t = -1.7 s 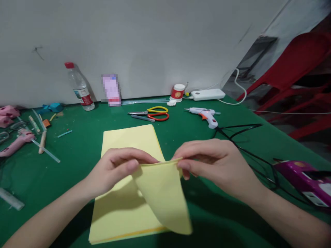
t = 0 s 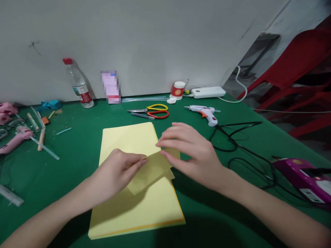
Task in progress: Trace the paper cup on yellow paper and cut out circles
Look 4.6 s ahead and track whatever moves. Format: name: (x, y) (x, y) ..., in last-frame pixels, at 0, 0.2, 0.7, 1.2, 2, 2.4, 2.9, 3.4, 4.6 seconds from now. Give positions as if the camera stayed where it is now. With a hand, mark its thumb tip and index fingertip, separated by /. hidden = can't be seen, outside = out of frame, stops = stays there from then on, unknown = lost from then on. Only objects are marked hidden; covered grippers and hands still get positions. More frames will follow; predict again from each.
small folded yellow paper: (153, 169) (151, 169) (154, 176) (154, 160) (151, 168) (157, 177) (167, 156) (160, 185) (155, 170)
left hand: (147, 162)/(144, 175) (146, 169)/(148, 174) (144, 179)/(151, 184) (131, 172)/(141, 166) (133, 168)/(150, 162) (144, 170)/(151, 165) (112, 134)/(116, 134) (144, 195)/(160, 194) (145, 177)/(151, 176)
right hand: (163, 148)/(158, 148) (159, 166)/(154, 169) (158, 173)/(153, 178) (186, 126)/(182, 131) (160, 167)/(156, 164) (168, 166)/(156, 163) (187, 146)/(177, 152) (162, 171)/(159, 176) (152, 176)/(145, 146)

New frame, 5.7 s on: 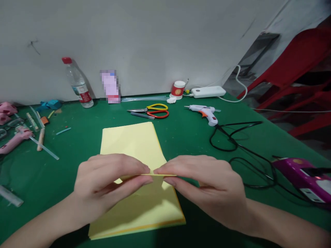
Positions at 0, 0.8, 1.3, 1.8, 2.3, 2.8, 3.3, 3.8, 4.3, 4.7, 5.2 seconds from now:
small folded yellow paper: (155, 176) (155, 179) (155, 179) (153, 165) (152, 157) (155, 196) (186, 143) (157, 180) (157, 190) (160, 199) (155, 206)
left hand: (147, 177)/(150, 178) (148, 181)/(150, 181) (148, 181)/(149, 184) (145, 155)/(137, 166) (144, 147)/(129, 158) (153, 174)/(127, 173) (138, 161)/(128, 179) (153, 176)/(130, 180) (153, 183)/(132, 185) (156, 189)/(129, 191) (156, 195)/(132, 195)
right hand: (164, 174)/(157, 179) (165, 175)/(158, 179) (166, 178)/(159, 184) (171, 147)/(169, 153) (166, 139)/(164, 142) (153, 175)/(154, 172) (183, 139)/(189, 139) (159, 167)/(157, 173) (178, 171)/(154, 169) (169, 173)/(154, 181) (155, 186)/(153, 194)

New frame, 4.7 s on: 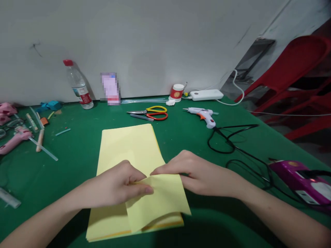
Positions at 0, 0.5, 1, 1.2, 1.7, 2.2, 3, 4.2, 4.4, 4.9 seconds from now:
small folded yellow paper: (158, 200) (153, 207) (140, 200) (152, 195) (154, 187) (152, 174) (153, 170) (158, 155) (160, 150) (156, 160)
left hand: (154, 190)/(128, 192) (154, 196)/(130, 196) (145, 189)/(119, 187) (152, 183)/(128, 184) (156, 178)/(137, 189) (148, 166)/(134, 180) (149, 166)/(155, 168) (149, 153)/(148, 166) (144, 151)/(148, 160) (148, 166)/(154, 151)
right hand: (167, 174)/(152, 183) (153, 187)/(151, 195) (176, 161)/(182, 172) (169, 155)/(167, 161) (156, 170)/(152, 175) (167, 153)/(164, 158) (159, 165)/(151, 171) (173, 145)/(167, 150) (173, 165)/(170, 155) (171, 159)/(161, 163)

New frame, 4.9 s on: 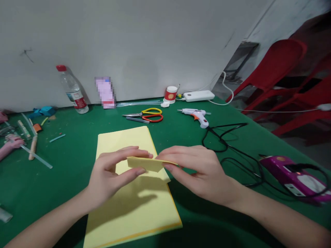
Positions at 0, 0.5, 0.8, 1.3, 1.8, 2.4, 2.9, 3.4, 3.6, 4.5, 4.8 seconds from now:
small folded yellow paper: (152, 164) (153, 175) (157, 188) (161, 178) (159, 184) (157, 181) (156, 182) (159, 184) (172, 162) (162, 176) (154, 163)
left hand: (144, 171)/(149, 155) (141, 172)/(154, 164) (150, 176)/(161, 171) (146, 172)/(155, 169) (148, 181)/(157, 176) (137, 180)/(153, 173) (139, 175)/(151, 170) (141, 174)/(150, 171) (133, 153)/(138, 154) (146, 178)/(138, 209) (142, 177)/(147, 185)
right hand: (166, 162)/(157, 167) (164, 165)/(156, 171) (156, 170)/(153, 178) (160, 166)/(156, 170) (157, 174)/(155, 181) (172, 161)/(172, 170) (166, 166)/(161, 167) (164, 168)/(157, 174) (174, 144)/(172, 150) (158, 140)/(160, 147) (153, 142)/(155, 149)

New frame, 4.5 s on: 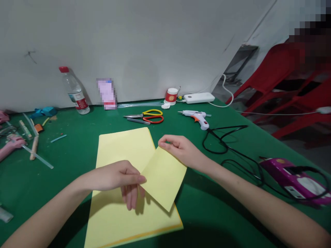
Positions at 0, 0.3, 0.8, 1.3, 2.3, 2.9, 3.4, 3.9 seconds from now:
small folded yellow paper: (163, 176) (155, 163) (151, 178) (146, 177) (146, 177) (146, 177) (137, 199) (158, 191)
red and white paper cup: (171, 96) (171, 96) (171, 96) (167, 95) (161, 159) (162, 212) (162, 215) (182, 197)
left hand: (147, 178)/(140, 209) (144, 177)/(148, 186) (140, 185)/(152, 177) (140, 186)/(152, 173) (133, 195)/(132, 164) (127, 207)/(126, 170) (127, 208)/(128, 178) (135, 223)/(140, 194)
right hand: (160, 141)/(162, 148) (154, 143)/(156, 150) (146, 150)/(150, 157) (169, 94)/(170, 89) (163, 161)/(158, 145) (144, 205)/(152, 194) (145, 219)/(147, 195) (164, 182)/(164, 176)

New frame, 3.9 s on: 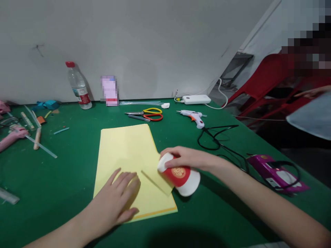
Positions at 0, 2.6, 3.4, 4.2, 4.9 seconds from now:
small folded yellow paper: (157, 176) (157, 176) (180, 140) (129, 164) (129, 178)
red and white paper cup: (178, 175) (200, 130) (199, 131) (198, 128) (125, 157)
right hand: (162, 167)/(162, 165) (190, 137)/(193, 123) (195, 134)/(200, 126) (197, 137)/(196, 124) (129, 175)/(126, 145)

